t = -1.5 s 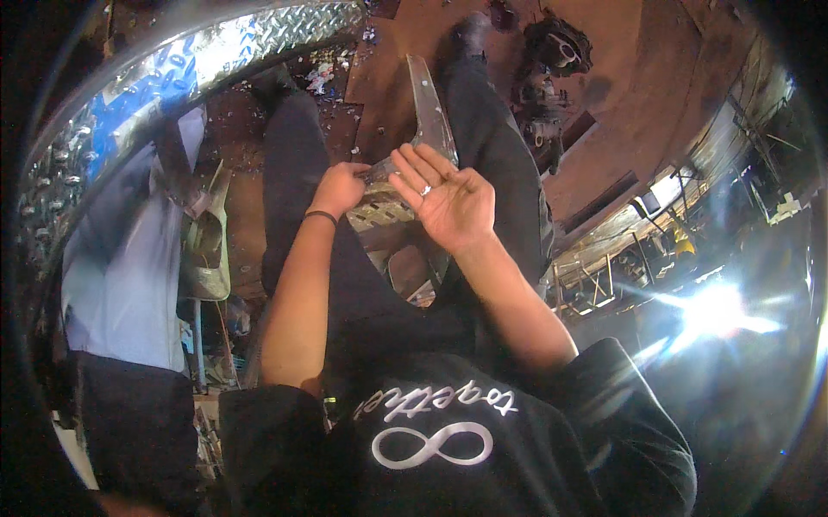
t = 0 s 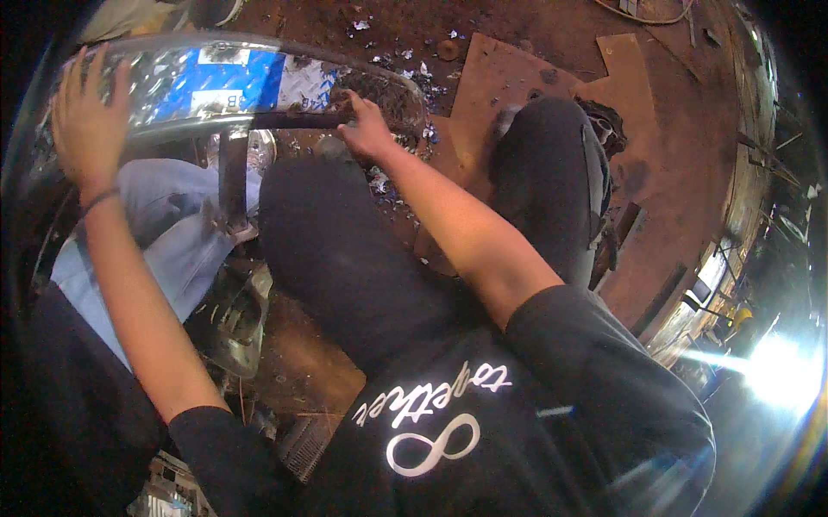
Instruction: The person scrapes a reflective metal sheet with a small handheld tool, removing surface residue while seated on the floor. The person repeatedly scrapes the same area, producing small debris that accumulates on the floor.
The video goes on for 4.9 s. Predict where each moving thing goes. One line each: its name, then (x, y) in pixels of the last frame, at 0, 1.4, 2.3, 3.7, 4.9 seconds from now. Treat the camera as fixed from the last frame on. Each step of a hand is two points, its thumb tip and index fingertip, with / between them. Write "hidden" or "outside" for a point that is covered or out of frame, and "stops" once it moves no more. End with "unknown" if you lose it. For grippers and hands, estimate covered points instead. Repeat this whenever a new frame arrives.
right hand: (337, 132)/(349, 94) (337, 70)/(341, 68) (354, 68)/(361, 75) (344, 80)/(336, 72) (338, 80)/(339, 75)

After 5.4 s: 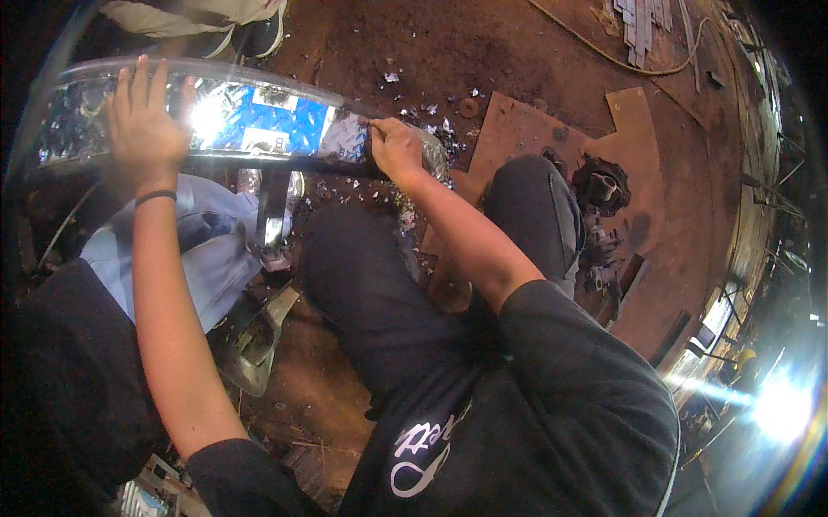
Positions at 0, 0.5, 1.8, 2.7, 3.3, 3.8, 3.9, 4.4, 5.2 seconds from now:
right hand: (375, 129)/(372, 122) (378, 141)/(373, 126) (376, 138)/(366, 124) (380, 140)/(366, 122) (380, 142)/(372, 130) (374, 143)/(369, 127) (374, 143)/(370, 127) (375, 139)/(370, 127) (381, 145)/(367, 131)

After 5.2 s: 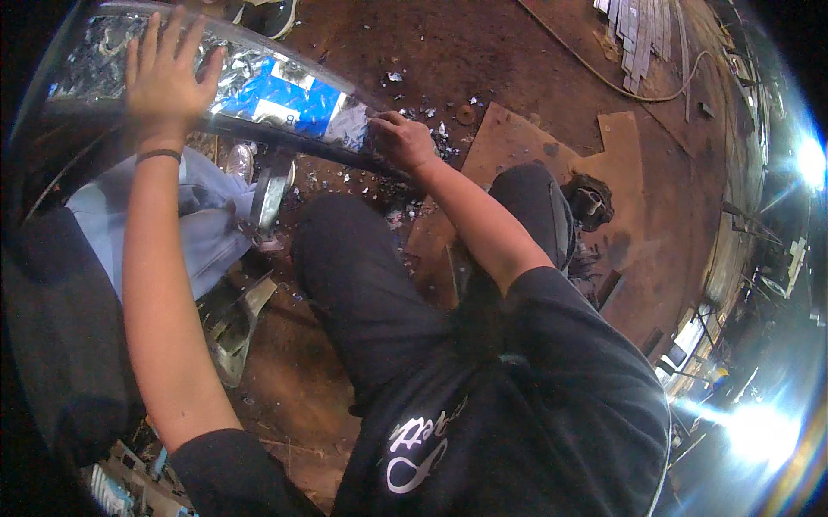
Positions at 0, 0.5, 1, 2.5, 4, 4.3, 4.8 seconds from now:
right hand: (383, 139)/(371, 123) (379, 138)/(371, 123) (381, 138)/(373, 125) (384, 122)/(392, 117) (373, 121)/(379, 115) stops

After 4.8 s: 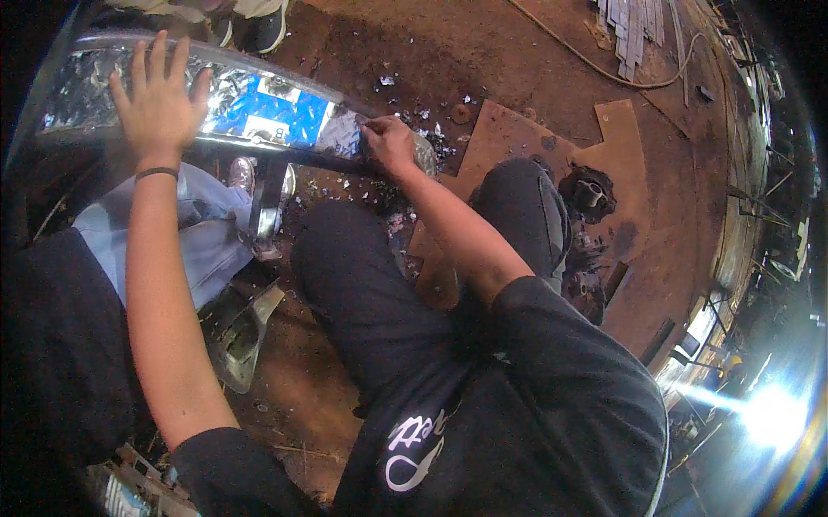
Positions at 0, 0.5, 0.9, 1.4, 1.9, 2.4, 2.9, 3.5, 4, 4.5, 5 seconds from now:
right hand: (363, 129)/(368, 124) (367, 129)/(370, 123) (369, 132)/(369, 123) (370, 130)/(377, 120) (369, 129)/(373, 122) (359, 153)/(365, 134) (358, 152)/(364, 143) (362, 137)/(371, 120) (360, 134)/(364, 126) (376, 132)/(378, 124) (373, 130)/(376, 125)

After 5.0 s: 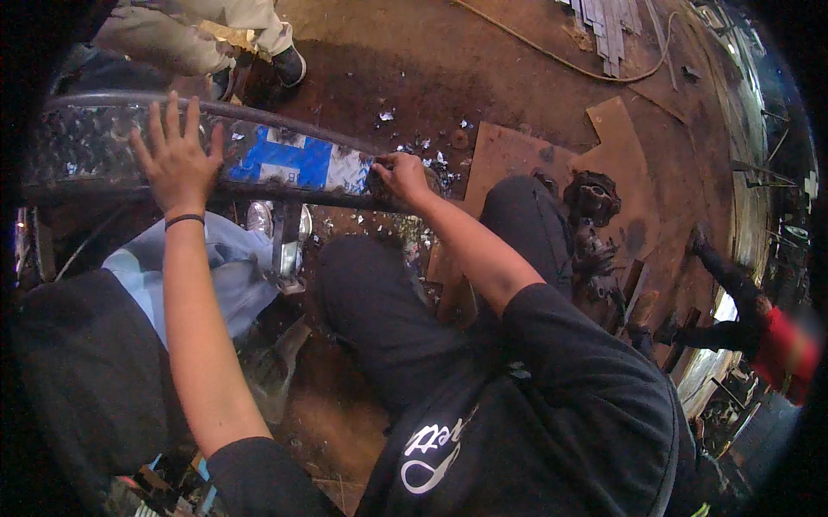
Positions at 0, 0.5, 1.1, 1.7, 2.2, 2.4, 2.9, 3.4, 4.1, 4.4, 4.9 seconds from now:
right hand: (377, 165)/(379, 161) (384, 164)/(388, 159) (378, 164)/(381, 161) (375, 160)/(382, 158) (376, 157)/(384, 156) (374, 160)/(382, 155) (375, 170)/(374, 153) (376, 168)/(374, 155) (377, 173)/(374, 160) (377, 175)/(375, 163) (284, 138)/(277, 125)

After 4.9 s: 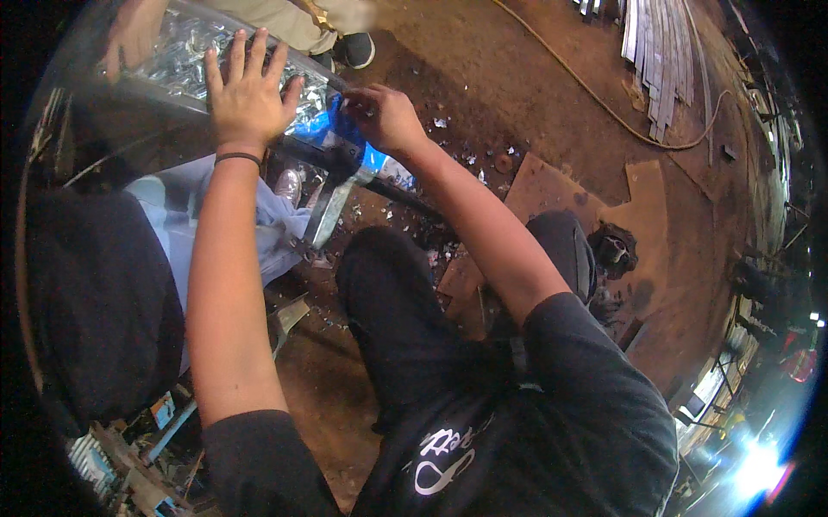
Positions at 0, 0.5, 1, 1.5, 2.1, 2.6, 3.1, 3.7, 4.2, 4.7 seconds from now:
right hand: (352, 114)/(349, 100) (343, 104)/(341, 97) (348, 112)/(343, 102) (350, 121)/(339, 109) (350, 106)/(344, 97) (346, 113)/(343, 100) (347, 123)/(340, 112) (335, 138)/(325, 117) (380, 185)/(386, 176) (482, 142)/(471, 130)

